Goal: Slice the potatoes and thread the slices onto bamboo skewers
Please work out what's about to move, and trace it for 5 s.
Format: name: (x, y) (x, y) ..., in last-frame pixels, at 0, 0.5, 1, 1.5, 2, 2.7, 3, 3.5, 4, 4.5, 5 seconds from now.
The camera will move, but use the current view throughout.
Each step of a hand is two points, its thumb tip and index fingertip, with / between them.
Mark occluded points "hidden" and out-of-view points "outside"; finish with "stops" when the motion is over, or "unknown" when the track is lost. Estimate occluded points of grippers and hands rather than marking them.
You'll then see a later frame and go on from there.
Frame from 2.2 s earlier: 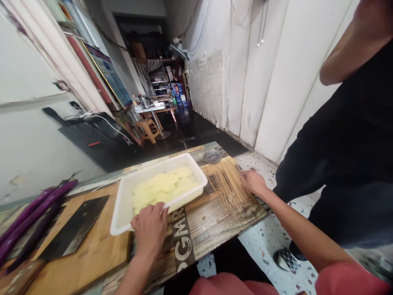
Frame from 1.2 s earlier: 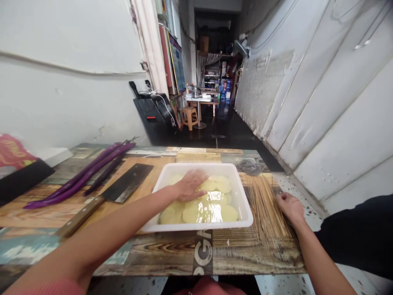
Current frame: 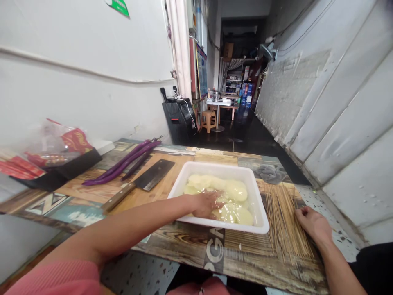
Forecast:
left hand: (218, 221)/(226, 205) (212, 214)/(220, 196) (214, 219)/(227, 203) (215, 215)/(222, 198) (216, 214)/(223, 197) (216, 215)/(223, 198) (216, 214)/(223, 199) (215, 189)/(216, 183) (214, 176)/(214, 177) (205, 159)/(206, 159) (206, 157)/(208, 158)
right hand: (298, 210)/(300, 216) (298, 211)/(300, 216) (298, 210)/(300, 216) (297, 211)/(299, 217) (298, 210)/(299, 217) (298, 211)/(300, 216) (297, 210)/(299, 216) (285, 197)/(284, 200) (229, 180)/(226, 176) (228, 183)/(222, 181) (229, 184)/(220, 181)

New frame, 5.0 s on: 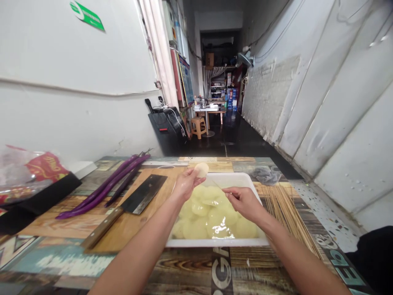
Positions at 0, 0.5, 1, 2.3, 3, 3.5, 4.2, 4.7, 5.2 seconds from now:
right hand: (227, 195)/(217, 192) (227, 195)/(218, 192) (227, 195)/(218, 193) (225, 196)/(220, 196) (226, 196)/(221, 198) (224, 197)/(222, 199) (224, 197)/(221, 201) (222, 197)/(221, 197) (221, 196)/(220, 197)

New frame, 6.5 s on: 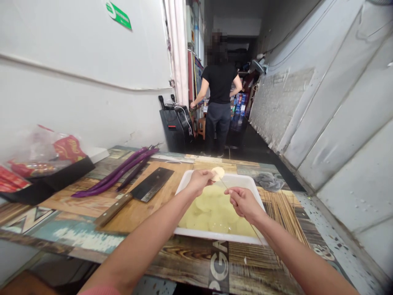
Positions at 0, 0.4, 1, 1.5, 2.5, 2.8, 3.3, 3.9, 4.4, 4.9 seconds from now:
bamboo skewer: (232, 196) (233, 197) (231, 198) (232, 195) (233, 194) (230, 195) (231, 187) (233, 185) (233, 187) (237, 204)
round potato slice: (217, 174) (218, 174) (217, 177) (216, 174) (217, 172) (212, 172) (228, 181) (231, 180) (229, 182) (235, 201)
left hand: (218, 172)/(216, 174) (218, 172)/(216, 175) (218, 175)/(214, 175) (216, 172)/(214, 174) (215, 171)/(213, 173) (211, 170)/(209, 172) (225, 182)/(222, 188) (217, 210)/(214, 203) (214, 206)/(214, 201) (214, 176)/(209, 174)
right hand: (228, 191)/(226, 192) (227, 192)/(225, 194) (230, 199)/(227, 201) (230, 191)/(228, 192) (231, 192)/(228, 196) (232, 196)/(225, 199) (235, 191)/(229, 193) (237, 189)/(231, 192) (236, 191)/(230, 193) (242, 213)/(237, 217)

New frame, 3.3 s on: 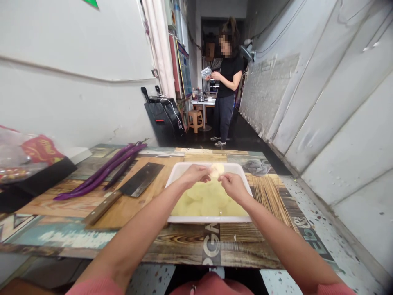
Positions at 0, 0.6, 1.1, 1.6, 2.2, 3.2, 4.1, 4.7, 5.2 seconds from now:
bamboo skewer: (220, 175) (221, 173) (222, 175) (225, 190) stops
round potato slice: (217, 170) (220, 169) (218, 170) (224, 187) stops
left hand: (214, 170)/(212, 176) (209, 198)/(206, 192) (205, 194)/(205, 190) (204, 166)/(199, 165) (201, 161)/(197, 162) (204, 164)/(203, 164) (204, 165)/(202, 163) (203, 164)/(198, 162) (205, 164)/(201, 164)
right hand: (224, 178)/(219, 181) (226, 177)/(221, 179) (225, 178)/(220, 181) (230, 197)/(226, 201) (230, 198)/(225, 203) (230, 198)/(225, 202) (228, 196)/(225, 201) (226, 198)/(226, 204) (228, 196)/(226, 200)

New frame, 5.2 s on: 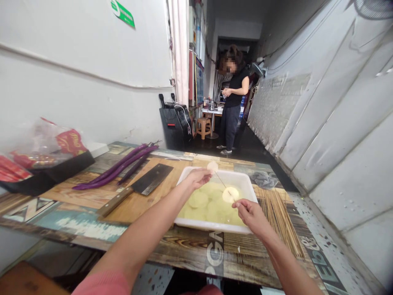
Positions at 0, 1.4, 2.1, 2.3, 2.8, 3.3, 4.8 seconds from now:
small round potato slice: (212, 167) (209, 166) (211, 168) (211, 168) (212, 167) (222, 176) (218, 183)
left hand: (214, 170)/(210, 170) (208, 168)/(208, 168) (211, 170)/(210, 169) (212, 167)/(208, 168) (214, 167)/(210, 169) (223, 175)/(220, 177) (208, 168)/(204, 167)

